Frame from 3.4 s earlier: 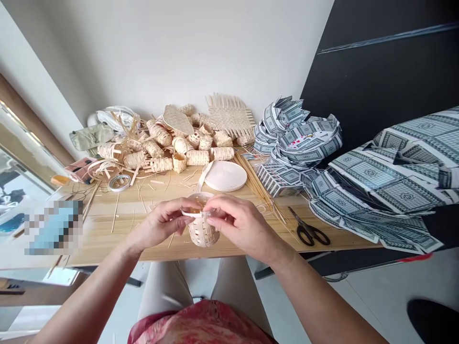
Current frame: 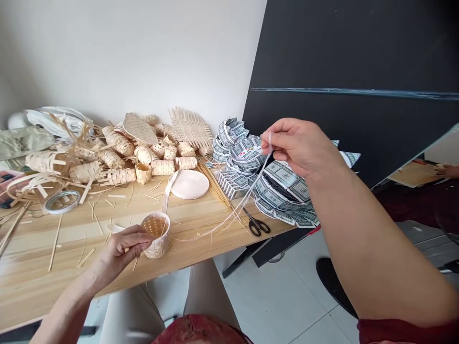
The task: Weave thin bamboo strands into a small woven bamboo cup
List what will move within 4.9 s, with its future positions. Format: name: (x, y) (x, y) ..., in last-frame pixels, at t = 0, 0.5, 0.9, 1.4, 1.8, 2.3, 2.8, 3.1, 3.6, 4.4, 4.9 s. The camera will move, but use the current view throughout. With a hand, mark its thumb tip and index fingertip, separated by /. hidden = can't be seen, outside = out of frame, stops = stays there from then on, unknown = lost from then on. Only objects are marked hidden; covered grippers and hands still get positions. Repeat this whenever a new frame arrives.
small woven bamboo cup: (156, 235) (158, 234) (158, 236) (158, 236) (158, 236) (158, 236) (158, 236) (158, 236) (159, 232) (167, 234) (135, 228)
long thin white binding strand: (240, 205) (235, 203) (229, 216) (237, 187) (230, 197) hidden hidden (269, 283) (250, 270) (208, 241) (232, 229)
left hand: (148, 243)/(157, 246) (150, 242)/(161, 245) (206, 186)/(211, 165) (210, 143)/(214, 146) (224, 130)/(223, 151) (253, 168)/(228, 188) (250, 222)/(247, 246) (160, 228)/(169, 219) (152, 246)/(157, 251) (147, 257)/(154, 253) (122, 249)/(130, 252)
right hand: (264, 138)/(269, 139) (240, 143)/(251, 143) (227, 154)/(237, 156) (235, 231)/(250, 239) (246, 187)/(236, 180) (240, 201)/(238, 209) (302, 199)/(296, 201) (321, 187)/(324, 192) unknown

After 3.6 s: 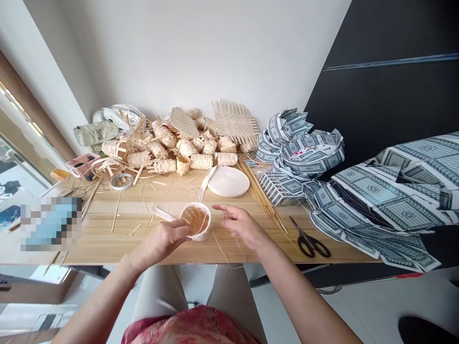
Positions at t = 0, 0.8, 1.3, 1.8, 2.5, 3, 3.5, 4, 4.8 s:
small woven bamboo cup: (196, 222) (207, 226) (176, 213) (180, 242) (213, 215) (213, 218) (196, 246) (201, 247) (194, 242)
long thin white binding strand: (300, 274) (264, 241) (287, 236) (288, 245) (236, 262) (228, 274) (231, 268) (231, 270) (228, 268)
left hand: (188, 233)/(192, 239) (188, 243)/(192, 241) (165, 229)/(170, 233) (180, 227)/(178, 234) (195, 228)/(202, 206) (198, 251)/(197, 231) (205, 231)/(199, 232) (206, 229)/(202, 231) (207, 229)/(204, 225)

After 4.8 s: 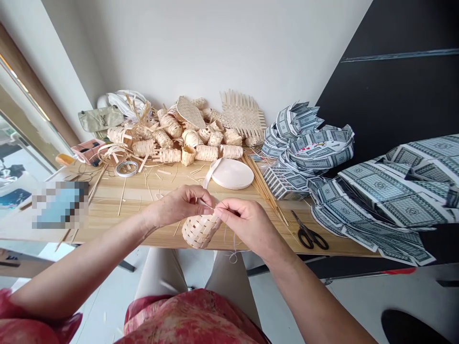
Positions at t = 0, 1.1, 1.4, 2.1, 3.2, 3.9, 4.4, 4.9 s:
small woven bamboo cup: (202, 226) (205, 196) (204, 197) (205, 197) (207, 225) (207, 225) (208, 198) (203, 190)
long thin white binding strand: (234, 250) (230, 237) (224, 236) (224, 236) (232, 246) (236, 243) (222, 233) (209, 232)
left hand: (215, 214)/(212, 211) (195, 214)/(197, 218) (194, 213)/(196, 215) (196, 214)/(198, 215) (209, 219)/(218, 226) (212, 215)/(214, 221) (206, 207)/(216, 201) (202, 193)/(209, 190)
right hand: (218, 210)/(226, 224) (239, 204)/(224, 218) (235, 204)/(218, 216) (234, 205)/(221, 218) (225, 211)/(221, 220) (218, 210)/(217, 217) (224, 193)/(221, 204) (227, 203)/(219, 206)

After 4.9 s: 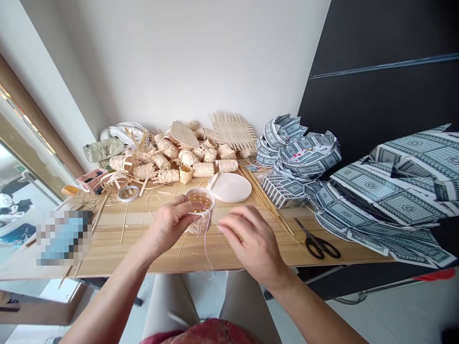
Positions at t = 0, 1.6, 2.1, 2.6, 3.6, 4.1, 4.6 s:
small woven bamboo cup: (199, 210) (189, 191) (196, 187) (202, 189) (225, 222) (239, 237) (203, 201)
long thin white binding strand: (207, 253) hidden hidden hidden (257, 223) (235, 220) (241, 242)
left hand: (198, 213)/(205, 209) (191, 202)/(197, 199) (196, 195)/(196, 198) (203, 207)/(206, 206) (218, 241)/(221, 241) (226, 249)/(241, 253) (202, 221)/(209, 220)

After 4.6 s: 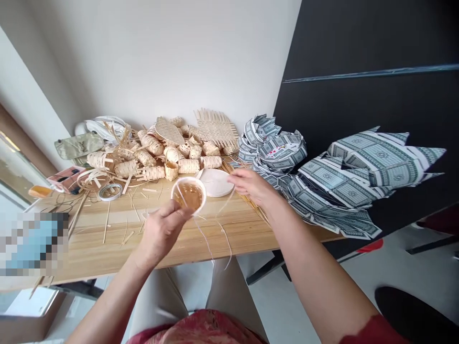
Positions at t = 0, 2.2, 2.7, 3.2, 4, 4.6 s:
small woven bamboo cup: (189, 196) (131, 177) (127, 183) (176, 197) (184, 200) (183, 200)
long thin white binding strand: (224, 232) hidden hidden hidden (184, 254) (187, 254)
left hand: (188, 214)/(194, 213) (139, 188)/(138, 196) (127, 184)/(127, 186) (156, 191)/(160, 204) (179, 199)/(179, 203) (176, 199)/(179, 209)

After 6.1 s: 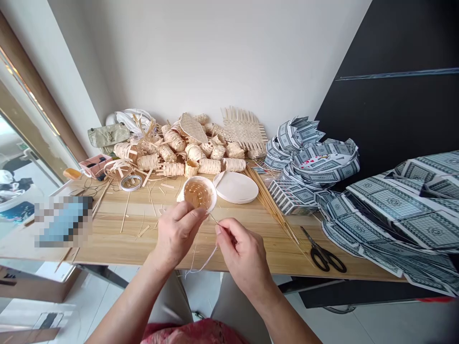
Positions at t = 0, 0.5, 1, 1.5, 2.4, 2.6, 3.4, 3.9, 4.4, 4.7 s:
small woven bamboo cup: (197, 196) (203, 201) (211, 211) (219, 234) (199, 242) (194, 246) (207, 248) (199, 268) (168, 234) (143, 232)
long thin white binding strand: (206, 262) (203, 264) (203, 266) (238, 219) (246, 211) (247, 212) (252, 220) (267, 245) (263, 210) (270, 212)
left hand: (204, 212)/(205, 214) (207, 217)/(210, 218) (213, 235)/(221, 235) (215, 240)/(217, 245) (185, 231)/(186, 241) (179, 227)/(181, 241) (193, 221)/(196, 239) (191, 224)/(189, 245) (147, 208)/(157, 224) (125, 205)/(131, 219)
right hand: (220, 225)/(218, 236) (226, 217)/(220, 220) (225, 217)/(230, 231) (287, 168)/(289, 174) (327, 178)/(324, 180) unknown

